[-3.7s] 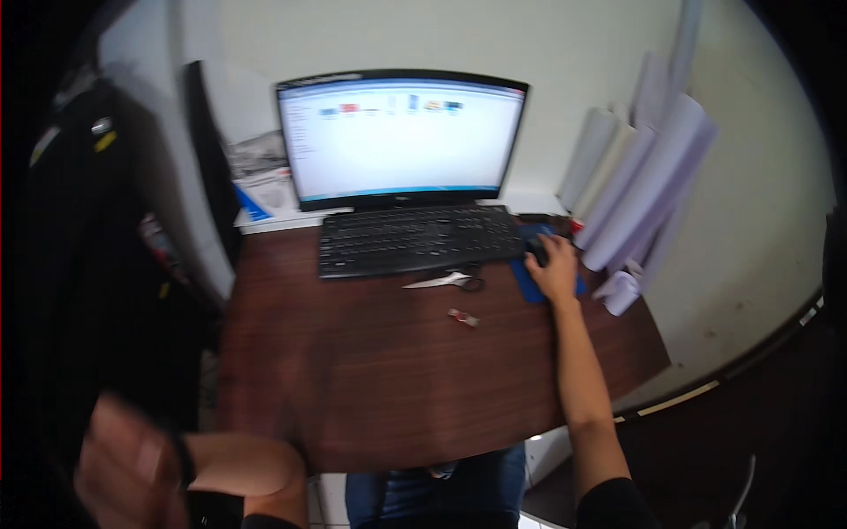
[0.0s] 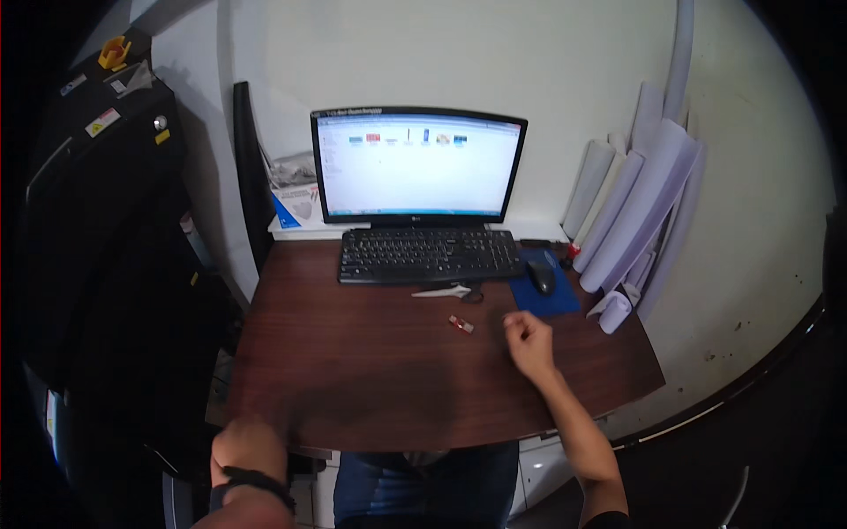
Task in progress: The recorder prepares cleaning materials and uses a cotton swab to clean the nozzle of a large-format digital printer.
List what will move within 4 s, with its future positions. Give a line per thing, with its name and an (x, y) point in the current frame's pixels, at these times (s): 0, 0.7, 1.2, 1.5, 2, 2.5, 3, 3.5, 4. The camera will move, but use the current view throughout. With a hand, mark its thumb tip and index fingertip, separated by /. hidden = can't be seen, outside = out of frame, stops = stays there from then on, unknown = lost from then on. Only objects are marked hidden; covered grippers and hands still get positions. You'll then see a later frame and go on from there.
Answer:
black computer mouse: (541, 275) (502, 266) (529, 268) stops
right hand: (509, 321)/(505, 326) (505, 275)/(513, 255) (520, 274)/(525, 257) (515, 276)/(520, 259) (522, 269)/(526, 255) (522, 271)/(527, 257) (528, 277)/(530, 260) stops

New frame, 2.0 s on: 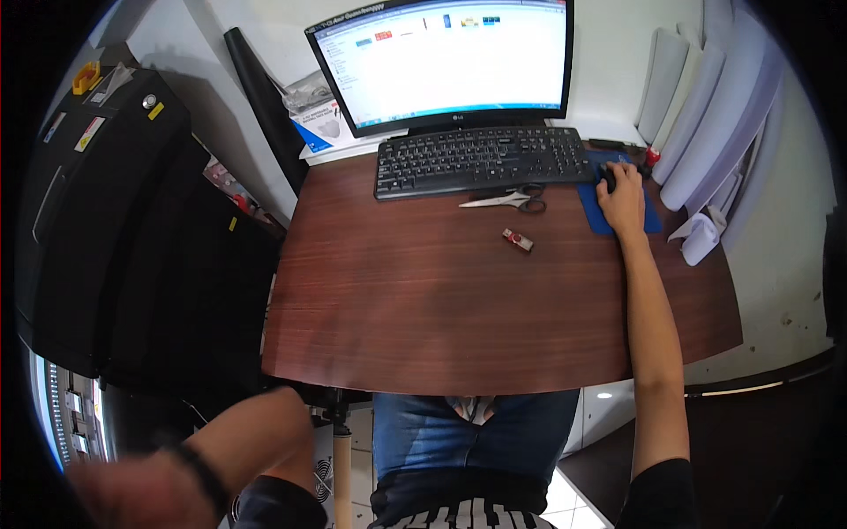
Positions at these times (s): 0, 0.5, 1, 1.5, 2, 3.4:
left hand: (100, 446)/(110, 418) (469, 240)/(456, 219) (486, 239)/(478, 200) (487, 239)/(480, 206) (487, 239)/(481, 211) (530, 172)/(517, 153)

